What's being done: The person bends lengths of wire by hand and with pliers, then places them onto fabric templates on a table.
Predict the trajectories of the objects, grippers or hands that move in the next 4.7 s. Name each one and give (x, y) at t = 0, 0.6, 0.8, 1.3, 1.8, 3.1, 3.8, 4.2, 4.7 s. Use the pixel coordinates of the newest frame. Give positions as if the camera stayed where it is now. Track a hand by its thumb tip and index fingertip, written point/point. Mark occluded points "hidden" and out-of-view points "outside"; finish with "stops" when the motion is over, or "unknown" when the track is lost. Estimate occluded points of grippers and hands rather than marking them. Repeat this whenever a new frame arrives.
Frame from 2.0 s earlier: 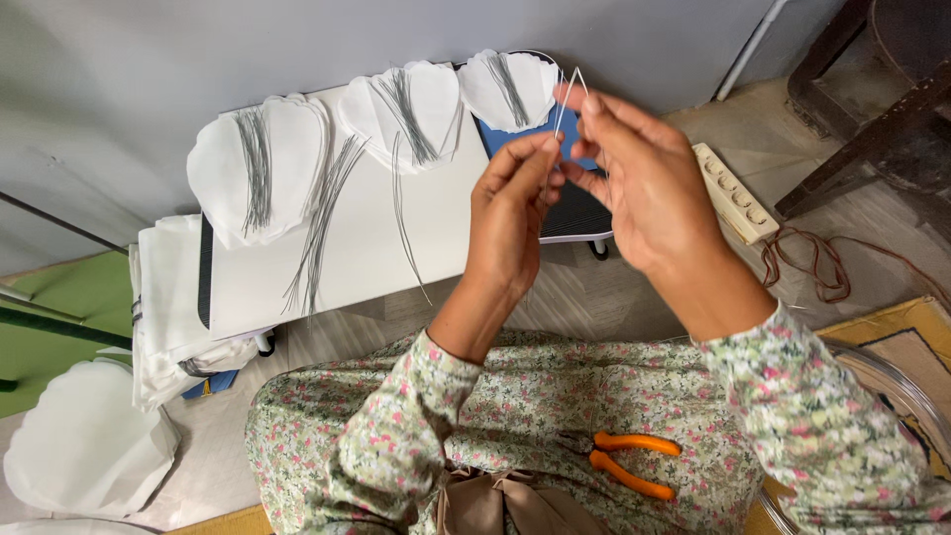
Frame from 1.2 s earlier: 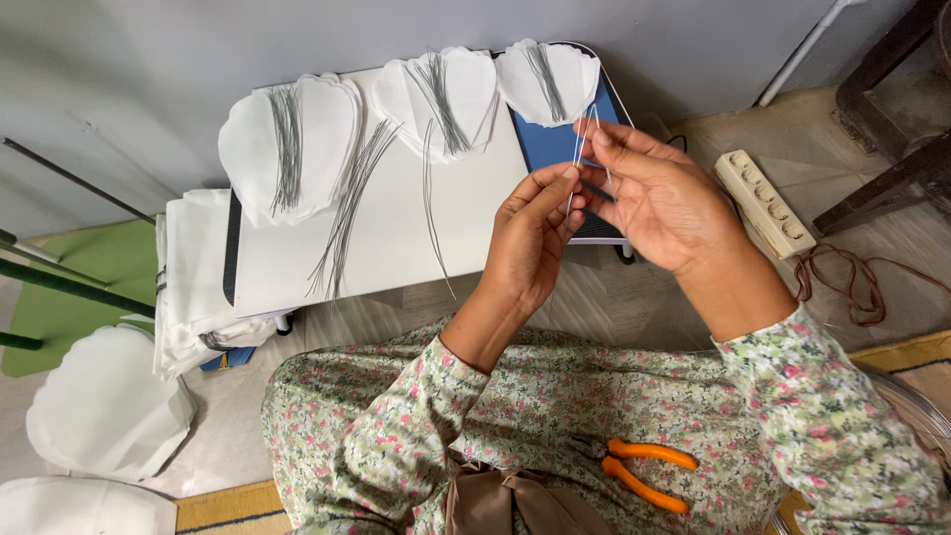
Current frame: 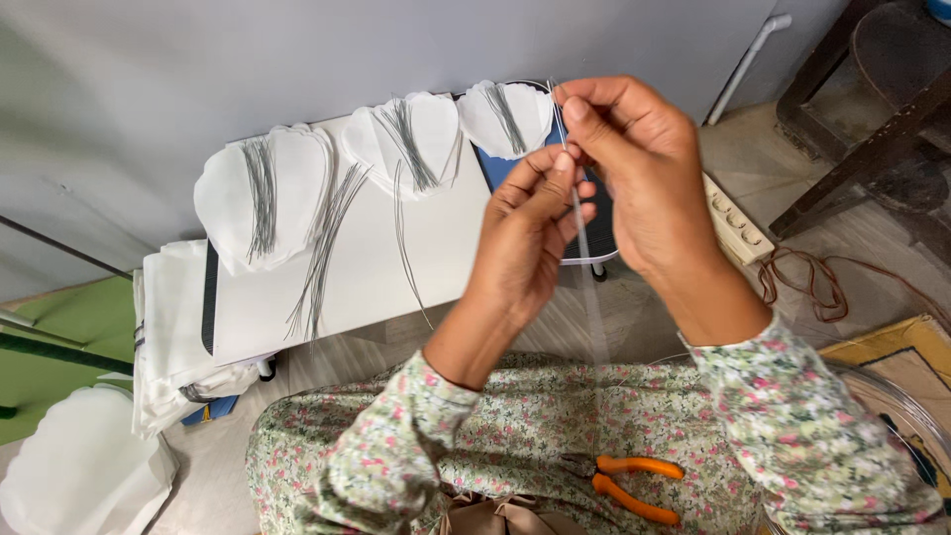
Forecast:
thin cut length of wire: (566, 156) (530, 181) (528, 188) (543, 207) (428, 225) (389, 231) (383, 249) stops
thin cut length of wire: (581, 230) (611, 187) (597, 170) (552, 175) (584, 278) (576, 184) (564, 257) (559, 261) (576, 263)
left hand: (558, 163)/(568, 155) (532, 174)/(536, 163) (533, 184)/(539, 172) (541, 191)/(547, 185) (445, 192)/(450, 183) (396, 178)/(387, 169) (574, 267)/(598, 255) (578, 281)/(598, 262) (597, 276)/(607, 254)
right hand: (571, 107)/(567, 96) (579, 106)/(562, 103) (566, 119)/(546, 113) (558, 128)/(546, 126) (589, 144)/(576, 144) (583, 191)/(569, 187) (523, 207)/(521, 187) (521, 225)/(517, 205) (530, 219)/(529, 192)

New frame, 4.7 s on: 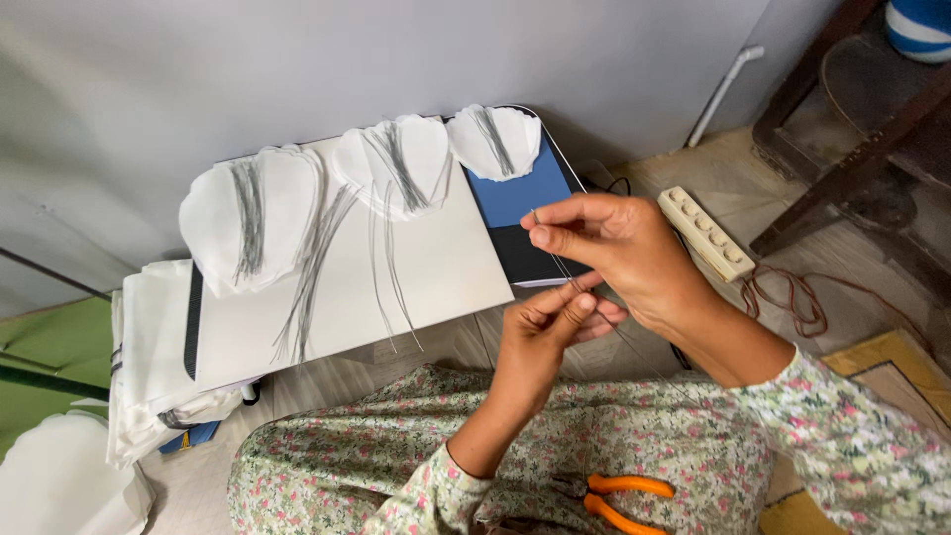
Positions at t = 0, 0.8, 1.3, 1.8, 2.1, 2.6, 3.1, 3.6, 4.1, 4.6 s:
orange-handled pliers: (606, 495) (606, 495) (606, 495) (606, 495) (606, 495) (606, 495) (606, 495) (604, 494) (606, 494) (668, 464)
thin cut length of wire: (574, 282) (544, 234) (512, 249) (482, 254) (469, 267) (441, 284) (500, 347) (507, 328) (502, 320) (502, 309)
coil of silver wire: (866, 436) (866, 436) (877, 478) (855, 475) (839, 471) (846, 469) (883, 473) (893, 464) (916, 479) (950, 468)
left hand: (594, 295)/(602, 273) (534, 218)/(545, 214) (490, 226)/(502, 222) (470, 243)/(484, 239) (445, 248)/(463, 239) (405, 266)/(414, 256) (598, 360)/(626, 334) (603, 329)/(620, 322) (609, 317)/(613, 309) (619, 297)/(619, 291)
right hand: (529, 240)/(527, 214) (618, 302)/(605, 295) (623, 320)/(602, 315) (629, 333)/(613, 322) (630, 340)/(612, 334) (628, 348)/(612, 352) (657, 353)/(635, 350) (607, 514)/(620, 492) (623, 524)/(613, 488) (710, 520)/(658, 456)

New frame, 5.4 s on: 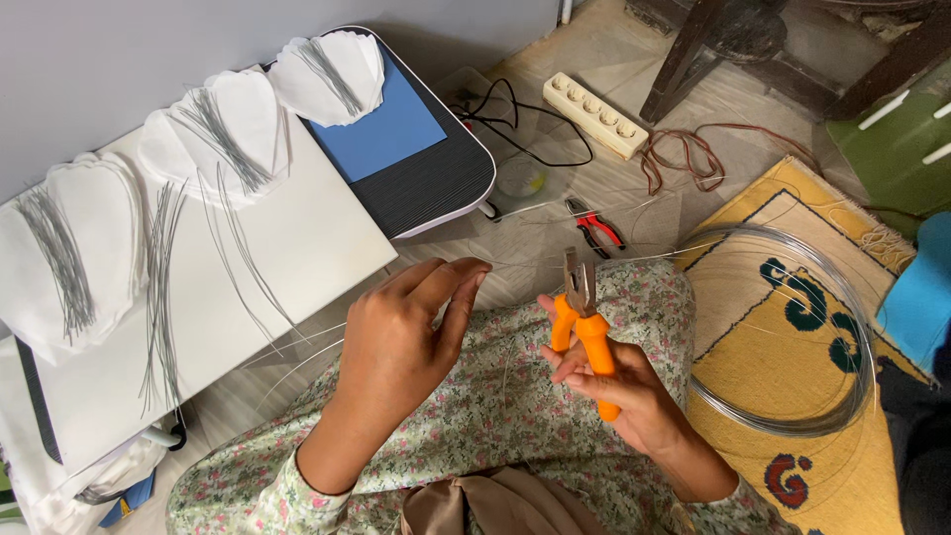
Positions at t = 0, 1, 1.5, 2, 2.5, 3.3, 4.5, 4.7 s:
orange-handled pliers: (582, 322) (565, 310) (555, 304) (556, 301) (551, 301) (559, 302) (568, 290) (565, 289)
thin cut length of wire: (345, 325) (321, 379) (320, 379) (313, 373) (316, 372) (316, 374) (324, 386) (327, 388)
coil of silver wire: (765, 330) (735, 335) stops
left hand: (475, 283)/(482, 270) (455, 328)/(475, 292) (452, 308)/(466, 296) (448, 304)/(462, 296) (450, 308)/(463, 296) (453, 310)/(467, 297) (454, 316)/(461, 309) (448, 330)/(462, 319)
right hand: (571, 381)/(556, 383) (543, 339)/(534, 290) (541, 331)/(523, 291) (538, 328)/(525, 290) (531, 331)/(522, 296) (539, 330)/(527, 300) (532, 292)/(539, 305) (524, 292)/(545, 322)

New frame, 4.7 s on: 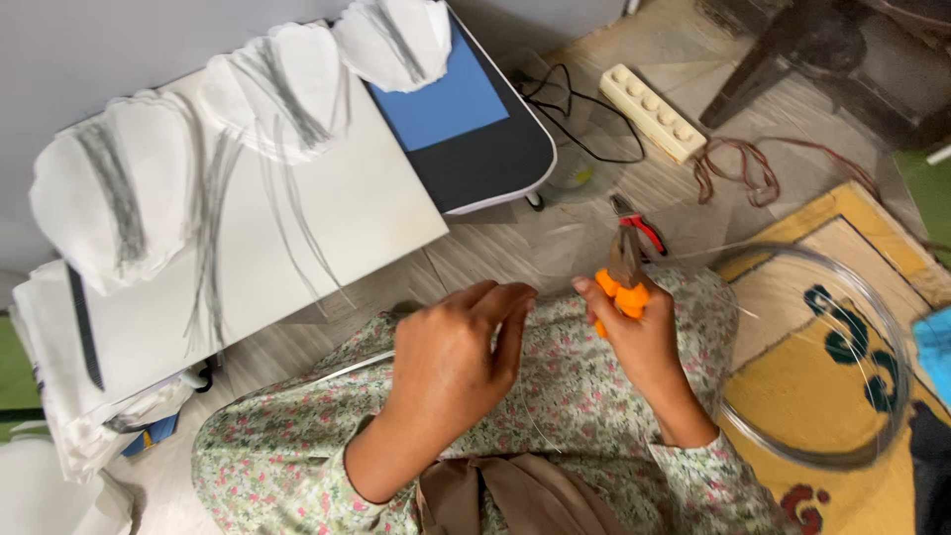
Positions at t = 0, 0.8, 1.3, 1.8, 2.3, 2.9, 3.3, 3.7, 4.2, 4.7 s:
orange-handled pliers: (623, 288) (645, 272) (644, 281) (628, 280) (628, 280) (601, 272) (605, 274) (607, 291) (668, 296) (706, 307)
thin cut length of wire: (389, 355) (328, 351) (223, 156) (241, 151) (238, 174) (410, 215) (571, 253) (559, 242) (566, 264) (583, 298)
thin cut length of wire: (371, 363) (329, 351) (238, 226) (255, 221) (285, 246) stops
coil of silver wire: (802, 354) (802, 354) (802, 354) (802, 354) (802, 354) (802, 354) (842, 353) (830, 354) (820, 349) (842, 341)
left hand: (516, 313)/(529, 304) (314, 358)/(330, 358) (226, 153)/(228, 158) (254, 156)/(247, 162) (241, 178)/(237, 183) (536, 259)/(538, 235) (566, 264)/(574, 256) (557, 253)/(563, 247) (559, 268)/(570, 273) (575, 297)/(599, 305)
right hand: (581, 285)/(598, 318) (609, 255)/(619, 276) (608, 266)/(617, 294) (592, 273)/(599, 296) (593, 273)/(599, 301) (569, 273)/(587, 280) (580, 281)/(595, 251) (586, 299)/(620, 254) (634, 301)/(625, 279) (647, 293)/(660, 289)

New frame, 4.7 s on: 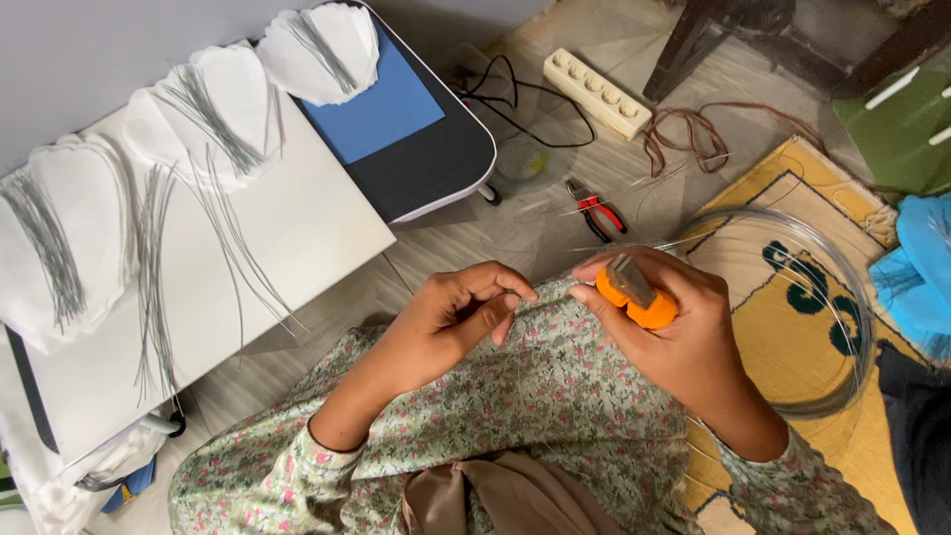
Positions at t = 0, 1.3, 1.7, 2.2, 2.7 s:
orange-handled pliers: (636, 294) (638, 123) (708, 75) (599, 121) (620, 196)
thin cut length of wire: (520, 299) (473, 173) (520, 45) (491, 80) (418, 118)
coil of silver wire: (768, 312) (811, 353) (833, 364) (811, 360) (784, 355)
left hand: (511, 299)/(537, 304) (448, 155)/(480, 147) (507, 58)/(523, 48) (502, 79)/(496, 59) (394, 105)/(408, 96)
right hand: (579, 287)/(590, 282) (552, 160)/(558, 155) (610, 39)/(624, 53) (522, 95)/(524, 81) (544, 203)/(555, 187)

